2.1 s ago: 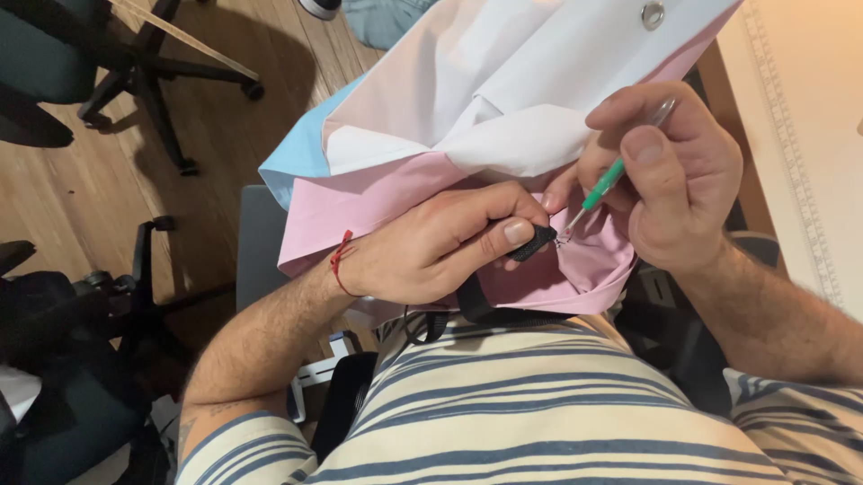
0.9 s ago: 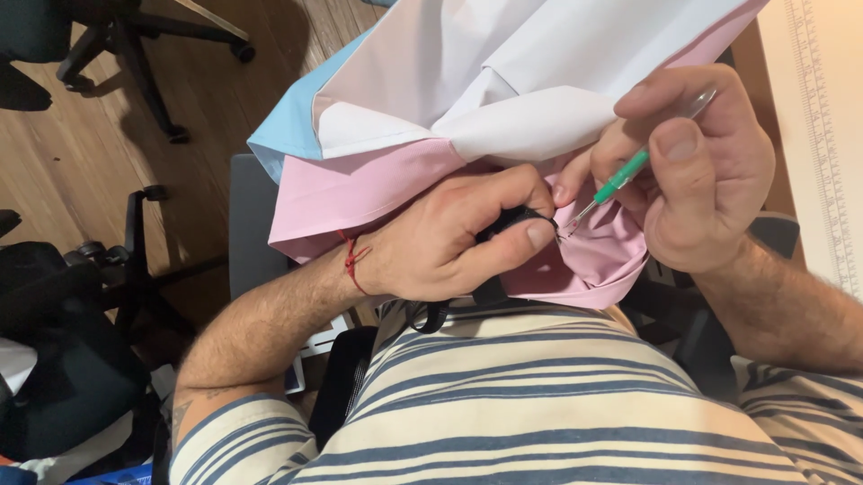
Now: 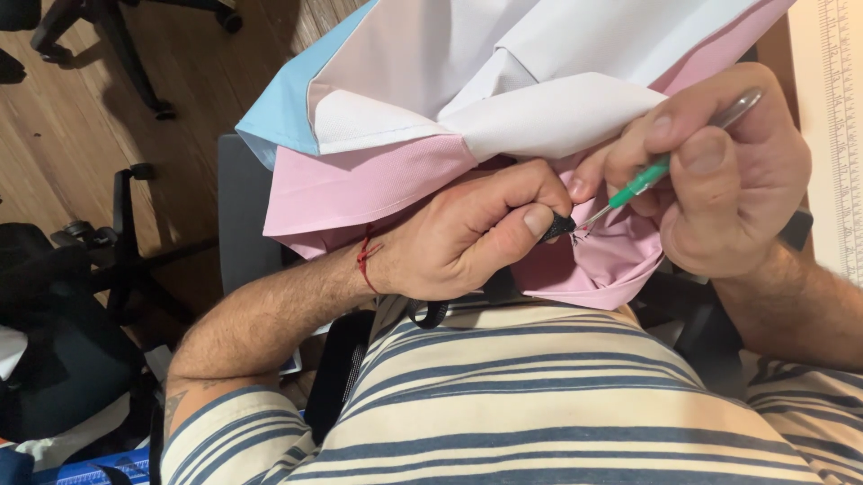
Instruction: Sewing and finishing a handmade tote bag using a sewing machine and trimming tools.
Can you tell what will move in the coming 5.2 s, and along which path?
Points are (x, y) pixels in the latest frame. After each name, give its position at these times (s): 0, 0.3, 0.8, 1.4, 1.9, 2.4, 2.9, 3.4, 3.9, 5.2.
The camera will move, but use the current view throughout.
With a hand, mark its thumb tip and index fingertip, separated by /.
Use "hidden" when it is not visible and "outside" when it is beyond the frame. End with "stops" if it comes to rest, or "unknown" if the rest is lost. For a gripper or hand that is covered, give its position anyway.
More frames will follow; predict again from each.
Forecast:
pink, white and blue tote bag with black straps: (492, 128) (489, 129) (492, 130) (496, 120) (533, 143) (525, 137) (533, 107) (515, 100) (494, 102) (482, 98)
green-handled seam ripper: (643, 179) (640, 185) (648, 178) (626, 174) (647, 163) (649, 159) (646, 157) (648, 152) (631, 147) (613, 138)
left hand: (543, 220)/(549, 231) (538, 212)/(548, 227) (528, 208)/(552, 220) (520, 198)/(537, 227) (587, 267)/(576, 210) (567, 243)/(569, 220) (546, 206)/(554, 194) (544, 205)/(552, 193) (540, 205)/(552, 186) (542, 197)/(544, 176)
right hand: (717, 149)/(661, 135) (695, 145)/(651, 132) (715, 143)/(669, 133) (684, 131)/(647, 125) (700, 127)/(667, 128) (714, 124)/(675, 128) (710, 121)/(673, 118) (714, 113)/(680, 109) (670, 109)/(630, 90) (651, 94)/(625, 83)

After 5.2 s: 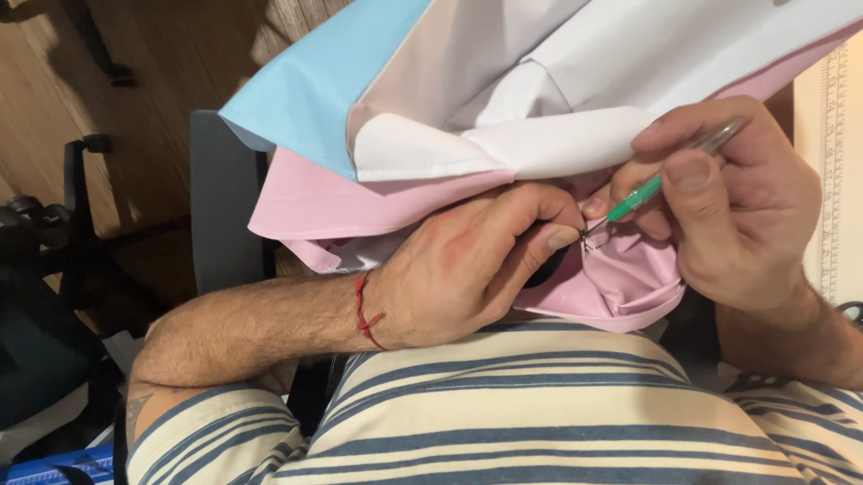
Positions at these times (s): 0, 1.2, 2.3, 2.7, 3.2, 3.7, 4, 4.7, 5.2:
pink, white and blue tote bag with black straps: (512, 135) (513, 137) (514, 135) (520, 133) (523, 134) (525, 136) (531, 137) (534, 140) (525, 141)
green-handled seam ripper: (642, 194) (660, 186) (667, 190) (643, 220) (677, 202) (684, 197) (693, 224) (695, 222) (659, 231)
left hand: (566, 246)/(568, 224) (561, 240)/(563, 218) (563, 236)/(564, 214) (565, 238)/(564, 214) (566, 237)/(565, 213) (563, 253)/(585, 203) (533, 248)/(573, 210) (562, 237)/(569, 210) (570, 242)/(567, 216)
right hand: (691, 160)/(659, 139) (713, 152)/(683, 153) (726, 170)/(699, 153) (672, 223)/(661, 198) (751, 191)/(721, 164) (761, 186)/(724, 162) (769, 207)/(748, 184) (776, 226)/(749, 187) (711, 223)/(687, 199)

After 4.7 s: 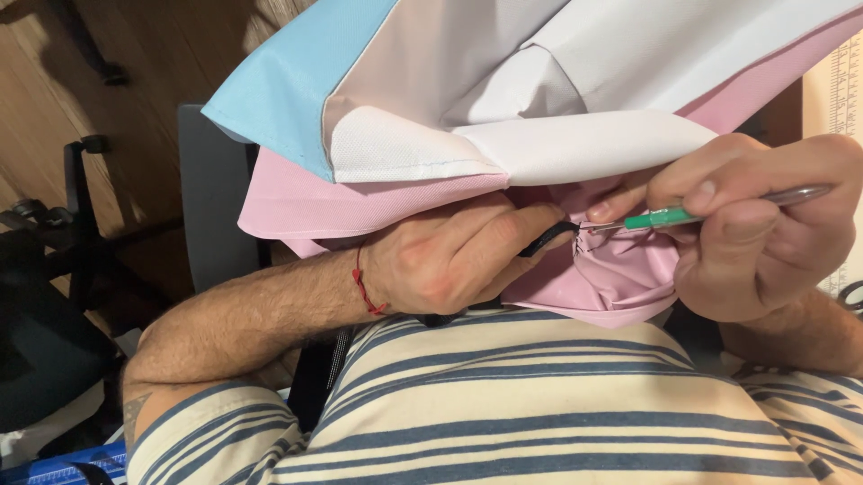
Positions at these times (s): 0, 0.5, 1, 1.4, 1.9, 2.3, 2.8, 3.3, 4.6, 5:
pink, white and blue tote bag with black straps: (506, 135) (498, 136) (491, 136) (493, 132) (493, 132) (492, 134) (493, 138) (493, 143) (523, 162) (557, 192)
green-handled seam ripper: (672, 216) (636, 226) (656, 212) (644, 218) (660, 211) (640, 228) (658, 225) (648, 228) (844, 228) outside
left hand: (541, 233)/(545, 206) (550, 238)/(543, 212) (552, 241)/(538, 217) (557, 241)/(542, 213) (552, 241)/(540, 214) (554, 244)/(541, 216) (550, 242)/(540, 208) (555, 249)/(542, 219) (515, 332)/(510, 302) (557, 308)/(541, 249)
right hand: (751, 219)/(727, 178) (687, 217)/(665, 191) (726, 212)/(713, 173) (686, 223)/(675, 183) (725, 205)/(717, 172) (694, 244)/(675, 196) (708, 224)/(717, 198) (715, 244)/(694, 193) outside/(811, 231) outside

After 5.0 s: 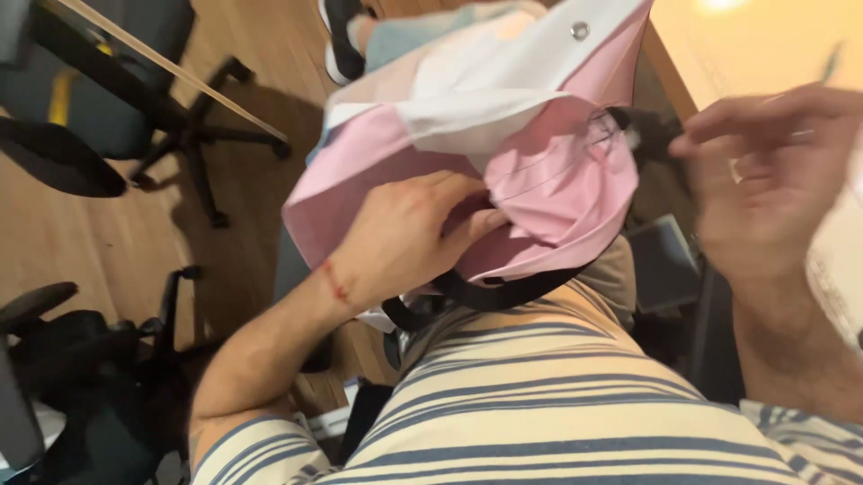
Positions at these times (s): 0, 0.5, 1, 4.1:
pink, white and blue tote bag with black straps: (479, 155) (428, 208) (431, 201) (467, 244)
green-handled seam ripper: (831, 65) (664, 39) (521, 167) hidden
left hand: (497, 221)/(484, 196) (582, 313)/(519, 198) (527, 256)/(531, 219) (434, 190)/(444, 150)
right hand: (724, 148)/(744, 123) (562, 169)/(627, 138) (526, 362)/(559, 312) (733, 121)/(759, 159)

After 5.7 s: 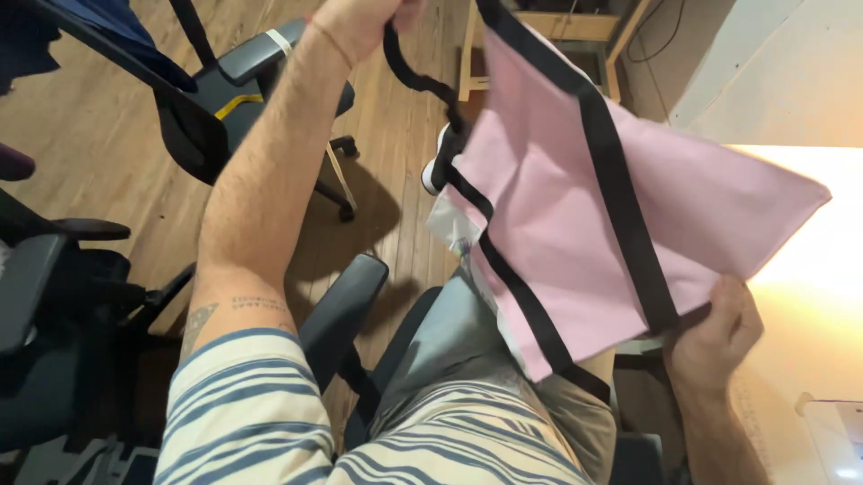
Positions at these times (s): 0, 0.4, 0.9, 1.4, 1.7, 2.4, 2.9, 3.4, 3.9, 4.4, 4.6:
pink, white and blue tote bag with black straps: (607, 222) (603, 265) (606, 264) (598, 246) (584, 244) (550, 268) (510, 296) (549, 253) (538, 258) (527, 250) (520, 241)
right hand: (729, 283)/(705, 312) (729, 317)/(716, 307) (724, 313)/(711, 326) (722, 311)/(707, 332) (717, 308)/(701, 329) (689, 257)/(678, 241) (569, 266)/(563, 243) (551, 308)/(554, 285) (564, 405)/(556, 404) (556, 365)/(553, 333) (552, 351)/(548, 324)

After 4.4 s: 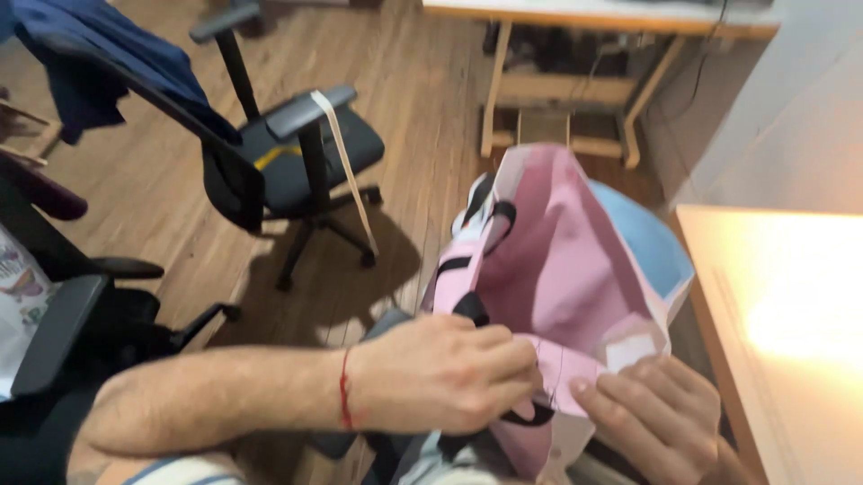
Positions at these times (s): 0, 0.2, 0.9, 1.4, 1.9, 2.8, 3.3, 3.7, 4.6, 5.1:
pink, white and blue tote bag with black straps: (560, 290) (553, 281) (532, 265) (498, 267) (511, 258) (520, 254) (534, 227) (556, 191) (539, 155) (548, 134)
left hand: (508, 402)/(532, 376) (506, 394)/(512, 370) (489, 359)/(512, 318) (548, 157)/(523, 171) (548, 128)/(532, 144) (510, 142)/(516, 137) (455, 135)/(458, 140) (469, 193)/(469, 191) (482, 149)/(484, 145) (493, 131)/(483, 132)
right hand: (588, 402)/(586, 370) (583, 388)/(580, 361) (541, 349)/(555, 325) (599, 258)/(617, 252) (559, 273)/(574, 245) (633, 207)/(617, 222) (638, 190)/(631, 197) (645, 200)/(666, 194) (549, 151)/(555, 131) (574, 126)/(577, 87)

